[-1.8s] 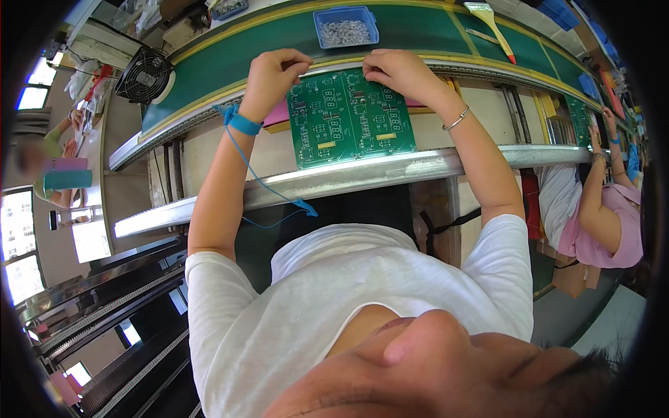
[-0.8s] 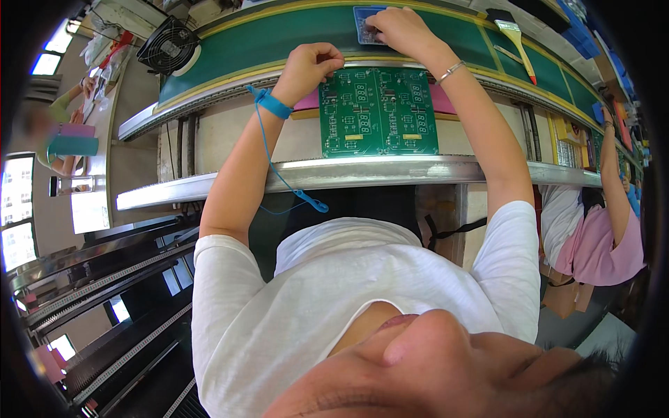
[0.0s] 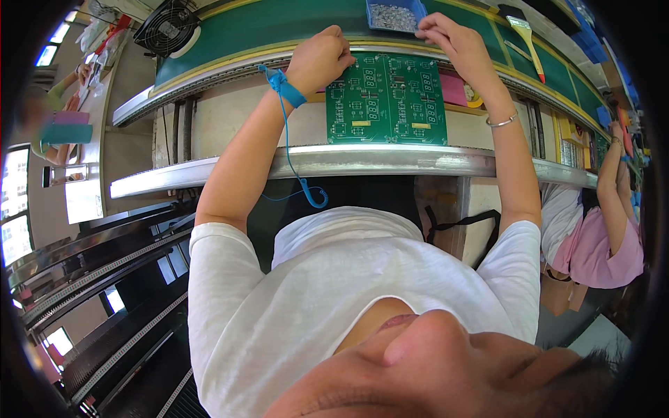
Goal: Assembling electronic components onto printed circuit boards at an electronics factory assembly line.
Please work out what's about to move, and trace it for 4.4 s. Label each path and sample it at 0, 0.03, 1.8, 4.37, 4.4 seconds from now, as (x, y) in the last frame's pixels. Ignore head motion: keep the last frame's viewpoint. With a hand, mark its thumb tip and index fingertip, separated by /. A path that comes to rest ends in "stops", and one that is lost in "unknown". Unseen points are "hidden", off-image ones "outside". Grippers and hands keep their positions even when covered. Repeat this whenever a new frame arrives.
left hand: (352, 60)/(340, 57) (351, 60)/(340, 57) (350, 49)/(348, 48) (267, 245)/(264, 247) (264, 241)/(262, 242)
right hand: (428, 33)/(424, 32) (430, 36)/(426, 35) (416, 66)/(416, 64) (425, 204)/(427, 204) (427, 203)/(428, 203)

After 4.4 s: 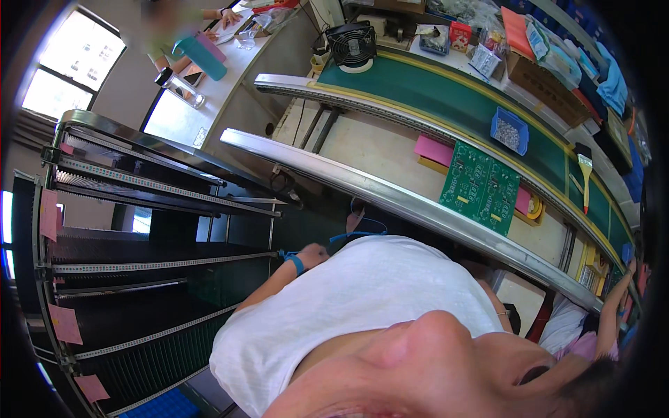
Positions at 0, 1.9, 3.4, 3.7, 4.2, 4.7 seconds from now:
green printed circuit board: (481, 187) (480, 183) (590, 263) stops
green printed circuit board: hidden hidden (218, 271) (215, 276) (233, 286) (217, 250)
green printed circuit board: hidden hidden (218, 271) (215, 276) (234, 287) (226, 252)
left hand: (329, 252)/(324, 252) (379, 252)/(381, 248) (217, 277)/(219, 271) (222, 277)/(226, 271) (248, 288)/(249, 282) (234, 291)/(237, 278)
right hand: (466, 279)/(467, 279) (437, 210)/(437, 200) (478, 177)/(476, 170) (451, 268)/(451, 260) (449, 257)/(451, 253) (459, 262)/(460, 255)

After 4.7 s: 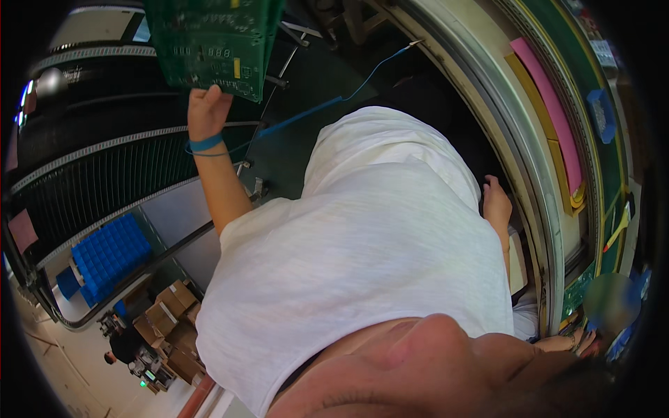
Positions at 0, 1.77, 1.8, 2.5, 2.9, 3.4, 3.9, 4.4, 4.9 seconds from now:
green printed circuit board: (212, 37) (565, 140) stops
green printed circuit board: (224, 40) (496, 44) (499, 45) (514, 40) stops
left hand: (213, 87)/(224, 71) (464, 3)/(460, 5) (463, 3)/(456, 3) (591, 97)/(592, 97) (592, 101)/(591, 101) (598, 102)/(595, 102) (590, 108)/(588, 108) (583, 109)/(581, 107) (580, 102)/(580, 105)
right hand: (489, 183)/(493, 177) (576, 159)/(570, 151) (576, 155)/(569, 148) (598, 119)/(599, 113) (598, 117)/(598, 115) (606, 120)/(607, 114) (602, 147)/(603, 140) (587, 159)/(588, 157) (588, 159)/(588, 157)

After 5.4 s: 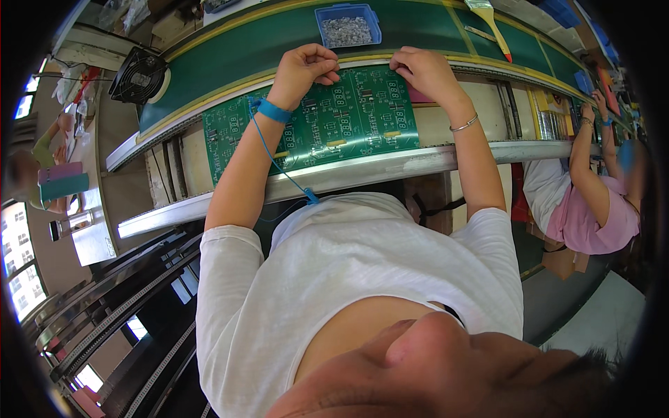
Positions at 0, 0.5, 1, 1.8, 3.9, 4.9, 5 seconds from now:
left hand: (332, 61)/(335, 59) (336, 67)/(337, 67) (341, 70)/(333, 69) (347, 74)/(340, 70) (322, 76)/(321, 75) stops
right hand: (399, 69)/(397, 65) (349, 29)/(349, 31) (345, 24)/(348, 26) (386, 56)/(385, 51) (376, 75)/(381, 72) stops

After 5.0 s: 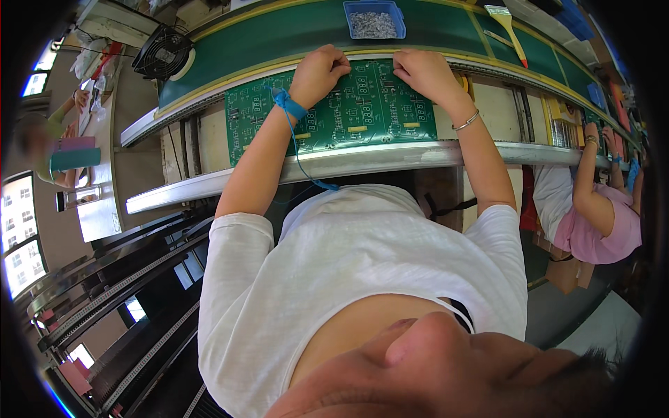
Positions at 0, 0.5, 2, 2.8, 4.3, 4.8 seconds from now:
left hand: (348, 70)/(344, 67) (351, 72)/(342, 71) (378, 21)/(377, 20) (374, 23)/(375, 21) (336, 71)/(337, 68) (340, 73)/(340, 69)
right hand: (396, 73)/(402, 68) (380, 21)/(380, 23) (412, 59)/(408, 53) (405, 71)/(403, 67) (374, 18)/(375, 18) (375, 19)/(376, 16)

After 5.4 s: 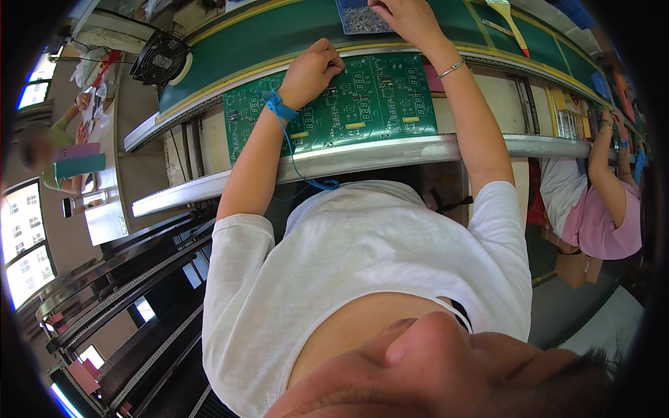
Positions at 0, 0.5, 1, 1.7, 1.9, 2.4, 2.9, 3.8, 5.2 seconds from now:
left hand: (336, 70)/(337, 66) (362, 23)/(362, 19) (362, 20)/(362, 15) (351, 62)/(356, 59) (354, 63)/(360, 60) (363, 77)/(363, 74) (364, 79)/(365, 76) (367, 82)/(367, 80) (359, 17)/(356, 20)
right hand: (375, 8)/(379, 5) (426, 50)/(423, 45) (426, 68)/(425, 64) (420, 74)/(422, 72) (418, 76)/(421, 75) (419, 79)/(422, 76) (382, 22)/(382, 18) (366, 13)/(371, 15) (406, 47)/(403, 44)

